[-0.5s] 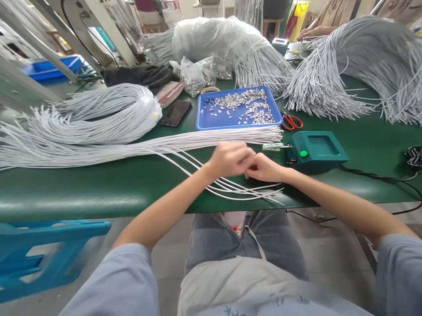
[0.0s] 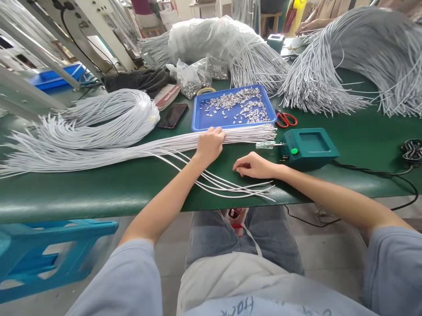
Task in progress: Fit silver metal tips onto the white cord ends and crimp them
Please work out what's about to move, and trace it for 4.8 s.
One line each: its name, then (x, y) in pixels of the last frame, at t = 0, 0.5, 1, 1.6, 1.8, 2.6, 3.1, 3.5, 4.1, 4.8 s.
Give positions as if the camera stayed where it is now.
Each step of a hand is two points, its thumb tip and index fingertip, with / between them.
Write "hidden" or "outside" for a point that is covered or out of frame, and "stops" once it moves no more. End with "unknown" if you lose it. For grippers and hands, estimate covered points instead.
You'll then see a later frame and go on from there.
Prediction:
white cord: hidden (195, 141) (203, 164) (224, 178) (225, 176) stops
left hand: (220, 139)/(222, 141) (235, 140)/(236, 143) (265, 166)/(259, 170) (247, 149)/(246, 153) (247, 149)/(246, 153) (249, 154)/(247, 154) stops
right hand: (239, 171)/(233, 175) (239, 168)/(234, 173) (240, 161)/(239, 166) (243, 147)/(241, 137) (243, 148)/(241, 141) (249, 142)/(248, 136) (245, 146)/(247, 137) (246, 146)/(250, 138) (247, 145)/(251, 135) (246, 148)/(246, 141)

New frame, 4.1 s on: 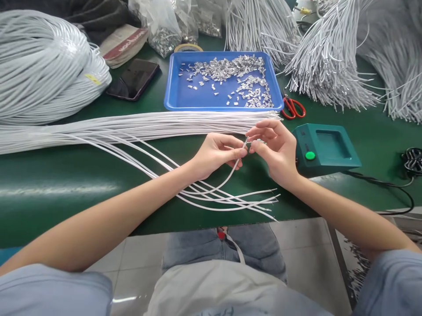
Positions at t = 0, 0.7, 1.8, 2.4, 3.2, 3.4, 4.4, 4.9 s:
white cord: (219, 187) (219, 187) (221, 189) (221, 190) (219, 189) (218, 189) (214, 191) (208, 193)
left hand: (255, 158)/(248, 154) (255, 156)/(248, 153) (257, 156)/(251, 161) (257, 154)/(250, 161) (256, 154)/(246, 156) (258, 159)/(246, 156) (248, 148)/(243, 156) (252, 155)/(244, 159)
right hand: (250, 143)/(257, 129) (247, 146)/(249, 136) (244, 145)/(251, 131) (244, 147)/(258, 136) (244, 146)/(248, 134) (244, 144)/(247, 135) (250, 144)/(243, 130) (248, 143)/(243, 150)

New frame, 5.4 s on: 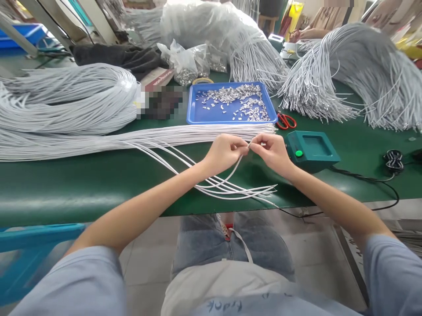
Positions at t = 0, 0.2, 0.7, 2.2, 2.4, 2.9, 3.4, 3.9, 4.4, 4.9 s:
white cord: (223, 182) (210, 178) (226, 182) (225, 185) (224, 185) (203, 176) hidden hidden hidden hidden
white cord: hidden hidden hidden hidden hidden hidden hidden (178, 132) (213, 153) (223, 166)
left hand: (246, 148)/(247, 154) (240, 143)/(244, 147) (243, 151)/(246, 143) (246, 154)/(247, 147) (246, 155)/(251, 147) (259, 197)/(246, 196) (217, 121)/(211, 122) (213, 128)/(212, 132) (260, 173)/(250, 181) (249, 144)/(242, 150)
right hand: (248, 146)/(252, 151) (244, 144)/(247, 148) (273, 146)/(271, 145) (268, 138)/(263, 138) (275, 134)/(271, 137) (229, 162)/(224, 167) (230, 172)/(222, 177) (231, 171)/(222, 175) (229, 163)/(227, 166) (245, 141)/(243, 132)

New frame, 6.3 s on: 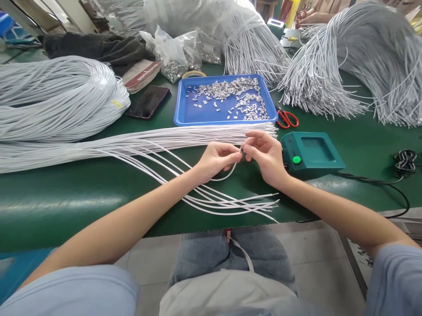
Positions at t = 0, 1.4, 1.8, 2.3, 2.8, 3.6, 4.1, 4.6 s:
right hand: (242, 146)/(244, 136) (245, 147)/(249, 143) (243, 150)/(249, 145) (249, 146)/(250, 134) (241, 147)/(246, 134) (248, 146)/(250, 137) (244, 149)/(251, 144) (240, 151)/(244, 142)

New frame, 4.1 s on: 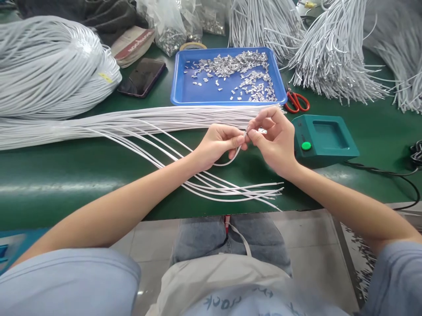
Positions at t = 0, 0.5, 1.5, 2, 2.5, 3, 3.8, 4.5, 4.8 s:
white cord: (220, 165) (220, 164) (220, 166) (190, 155) (211, 167) (188, 154) (221, 168) stops
teal bench machine with clip and green button: (323, 140) (323, 140) (323, 140) (323, 140) (323, 140) (323, 140) (323, 140) (323, 140) (310, 150)
left hand: (255, 139)/(248, 144) (253, 142)/(246, 146) (258, 136)/(250, 145) (239, 125)/(239, 133) (242, 133)/(242, 142) (242, 133)/(247, 138) (243, 143)/(246, 134) stops
right hand: (248, 131)/(256, 125) (243, 133)/(249, 122) (252, 131)/(252, 126) (250, 131)/(247, 118) (246, 126)/(242, 132) (245, 128)/(248, 137) (273, 138)/(277, 137) (268, 143)/(272, 145) (276, 123)/(272, 128)

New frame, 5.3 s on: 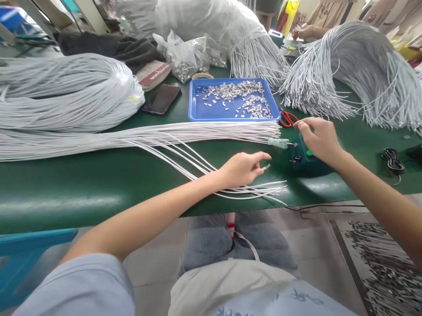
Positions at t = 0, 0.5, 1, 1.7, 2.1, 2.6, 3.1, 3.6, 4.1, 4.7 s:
white cord: hidden hidden (193, 131) (227, 160) (236, 165) (237, 167) stops
teal bench machine with clip and green button: (315, 156) (322, 149) stops
left hand: (262, 171)/(270, 163) (232, 139)/(231, 141) (223, 134)/(223, 138) (278, 194)/(280, 194) (261, 140)/(256, 147) (261, 144)/(256, 149) (261, 145)/(256, 149) (264, 146)/(257, 150) stops
right hand: (300, 122)/(289, 131) (245, 157)/(237, 160) (242, 157)/(235, 161) (244, 152)/(236, 155) (262, 135)/(259, 129) (253, 141)/(252, 133) (254, 140)/(257, 141) (258, 136)/(257, 132) (255, 139)/(257, 133) (254, 140)/(258, 132)

